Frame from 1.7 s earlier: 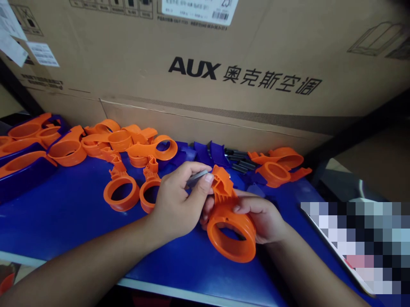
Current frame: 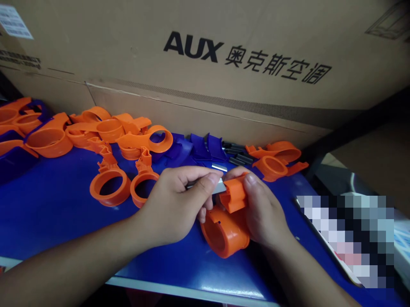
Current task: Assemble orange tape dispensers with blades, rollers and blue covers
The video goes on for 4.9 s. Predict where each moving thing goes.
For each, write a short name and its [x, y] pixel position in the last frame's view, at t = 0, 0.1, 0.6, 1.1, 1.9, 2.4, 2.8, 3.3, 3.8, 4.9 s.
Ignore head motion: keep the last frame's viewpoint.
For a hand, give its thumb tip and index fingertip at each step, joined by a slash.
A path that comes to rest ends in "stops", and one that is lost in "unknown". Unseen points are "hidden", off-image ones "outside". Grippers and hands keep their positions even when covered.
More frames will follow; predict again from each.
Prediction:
orange tape dispenser body: [229, 219] [229, 219] [229, 218] [230, 216] [231, 218] [231, 218] [232, 216] [233, 214] [234, 214] [235, 209]
serrated metal blade: [216, 187] [216, 187] [216, 189] [216, 188] [211, 171] [199, 172] [204, 170] [214, 174] [215, 175] [215, 178]
left hand: [221, 173]/[229, 185] [221, 174]/[229, 181] [220, 175]/[226, 186] [219, 177]/[226, 183] [214, 170]/[215, 158] [210, 159]/[200, 156] [208, 165]/[199, 152] [221, 170]/[207, 156] [226, 175]/[204, 161] [225, 180]/[213, 170]
right hand: [244, 171]/[227, 184] [244, 171]/[228, 184] [243, 170]/[229, 185] [243, 169]/[230, 186] [241, 163]/[228, 179] [242, 164]/[228, 180] [244, 165]/[230, 181] [247, 163]/[233, 180] [248, 165]/[232, 181] [253, 166]/[235, 180]

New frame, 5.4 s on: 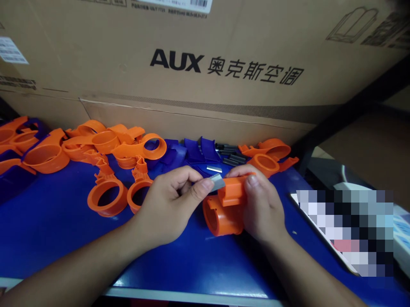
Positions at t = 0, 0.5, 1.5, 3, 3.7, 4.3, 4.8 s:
orange tape dispenser body: [227, 207] [227, 206] [227, 210] [333, 167] [273, 193] [229, 212] [220, 216]
serrated metal blade: [215, 182] [213, 187] [222, 194] hidden hidden hidden hidden
black plastic roller insert: hidden hidden hidden hidden [239, 135] [206, 177] [204, 172]
left hand: [212, 177]/[202, 194] [214, 180]/[204, 199] [221, 188]/[224, 197] [226, 160]/[227, 159] [233, 140]/[241, 127] [197, 188]/[202, 163] [195, 185]/[199, 167]
right hand: [246, 170]/[228, 180] [247, 175]/[229, 180] [225, 194]/[218, 184] outside/[370, 143] unknown

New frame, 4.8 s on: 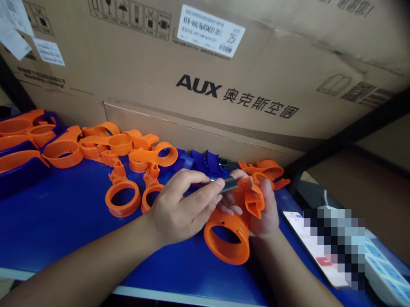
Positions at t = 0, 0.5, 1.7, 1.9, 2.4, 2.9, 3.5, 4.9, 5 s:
orange tape dispenser body: [234, 224] [242, 223] [234, 231] [231, 233] [229, 233] [226, 235] [230, 233] [237, 227] [234, 225]
serrated metal blade: hidden hidden [233, 196] [229, 196] [224, 195] [223, 192] hidden hidden hidden
black plastic roller insert: [225, 185] [225, 196] [217, 208] [213, 205] [211, 203] [215, 203] [221, 198] [226, 189] [224, 188]
left hand: [215, 195]/[223, 181] [218, 196]/[224, 186] [238, 220]/[232, 201] [241, 224]/[229, 204] [233, 220]/[218, 195] [217, 199]/[216, 198] [219, 196]/[215, 192] [214, 179]/[215, 172] [213, 179]/[215, 171]
right hand: [266, 173]/[232, 179] [275, 177]/[231, 180] [241, 187]/[216, 185] [237, 188]/[210, 189] [232, 191]/[210, 190] [231, 184]/[215, 194] [237, 180]/[221, 194] [238, 175]/[227, 187] [238, 174]/[226, 187]

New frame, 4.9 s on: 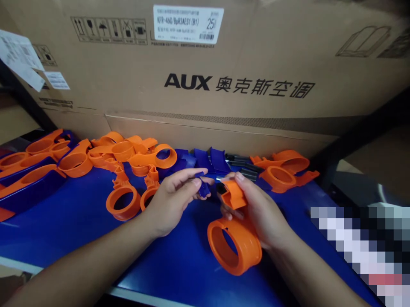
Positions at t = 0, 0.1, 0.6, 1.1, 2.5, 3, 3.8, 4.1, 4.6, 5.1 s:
orange tape dispenser body: [234, 230] [231, 228] [229, 222] [227, 215] [227, 218] [226, 221] [226, 225] [228, 223] [228, 227] [222, 209]
serrated metal blade: hidden hidden hidden hidden hidden [233, 196] [232, 200] [232, 195] [234, 189] [224, 163]
black plastic roller insert: [221, 188] [220, 186] [220, 184] [216, 186] hidden [231, 193] [229, 197] [229, 192] hidden hidden
small blue end cap: [204, 188] [204, 188] [210, 185] [210, 192] [218, 203] [216, 209] [215, 214] [216, 207] [218, 203] [210, 171]
left hand: [203, 178]/[208, 170] [203, 177]/[208, 169] [214, 190]/[218, 175] [213, 184]/[213, 189] [222, 195]/[212, 212] [225, 205]/[210, 200] [228, 210]/[216, 199] [229, 212]/[218, 197] [226, 206]/[217, 187] [230, 225]/[222, 190]
right hand: [232, 171]/[224, 186] [232, 170]/[223, 185] [233, 167]/[227, 185] [232, 171]/[226, 186] [238, 181]/[227, 192] [232, 190]/[225, 197] [230, 194]/[222, 198] [234, 189]/[224, 195] [235, 182]/[221, 184] [244, 173]/[230, 171]

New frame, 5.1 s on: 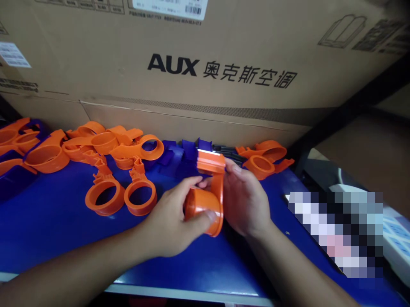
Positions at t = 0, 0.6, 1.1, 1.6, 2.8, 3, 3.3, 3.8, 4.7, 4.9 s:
orange tape dispenser body: [208, 198] [231, 169] [245, 160] [247, 162] [219, 190] [219, 192] [218, 191] [217, 172] [238, 201] [233, 199]
serrated metal blade: [210, 153] hidden hidden hidden hidden hidden hidden hidden [232, 149] [236, 149]
small blue end cap: [197, 160] [228, 139] [251, 135] [254, 134] hidden hidden hidden hidden [215, 157] [217, 157]
curved blue cover: hidden hidden hidden hidden [203, 162] [208, 172] [210, 174] [205, 176] [200, 167] [202, 168]
left hand: [214, 212]/[208, 179] [178, 167]/[172, 143] [180, 168]/[173, 163] [194, 180]/[192, 182] [180, 157]/[182, 161] [184, 164]/[187, 156] [187, 169]/[196, 153] [210, 188]/[194, 160] [193, 174]/[203, 158] [193, 175]/[207, 161]
right hand: [229, 162]/[216, 160] [232, 160]/[229, 158] [249, 147]/[248, 153] [252, 147]/[248, 152] [239, 153]/[225, 157] [239, 151]/[223, 162] [233, 154]/[221, 154] [230, 155]/[216, 150] [247, 145]/[208, 164] [256, 146]/[211, 151]

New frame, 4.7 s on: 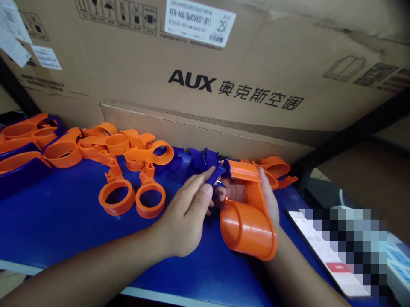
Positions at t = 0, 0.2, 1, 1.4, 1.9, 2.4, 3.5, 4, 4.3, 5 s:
orange tape dispenser body: [249, 212] [243, 210] [242, 207] [239, 203] [240, 206] [239, 207] [2, 195] [13, 188] [4, 196] [4, 196]
serrated metal blade: [244, 162] [248, 162] [256, 167] hidden hidden hidden hidden hidden hidden hidden
curved blue cover: [213, 177] [216, 177] [223, 186] [225, 192] [225, 192] [226, 195] [21, 198] [47, 178] [32, 196] [32, 196]
orange tape dispenser body: [150, 194] [150, 194] [150, 194] [150, 194] [150, 194] [150, 194] [150, 194] [150, 194] [147, 196] [227, 207]
left hand: [208, 182]/[216, 168] [209, 183]/[219, 171] [217, 199]/[224, 171] [222, 208]/[222, 175] [220, 213]/[225, 178] [223, 210]/[229, 178] [19, 246]/[26, 213] [59, 211]/[68, 185] [158, 210]/[153, 199] unknown
right hand: [259, 160]/[219, 174] [268, 162]/[223, 162] [265, 170]/[233, 170] [252, 176]/[233, 164] [249, 182]/[235, 173] [249, 184]/[234, 173] [244, 192]/[214, 167] [226, 191]/[208, 169] [232, 184]/[221, 167] [215, 220]/[220, 194]

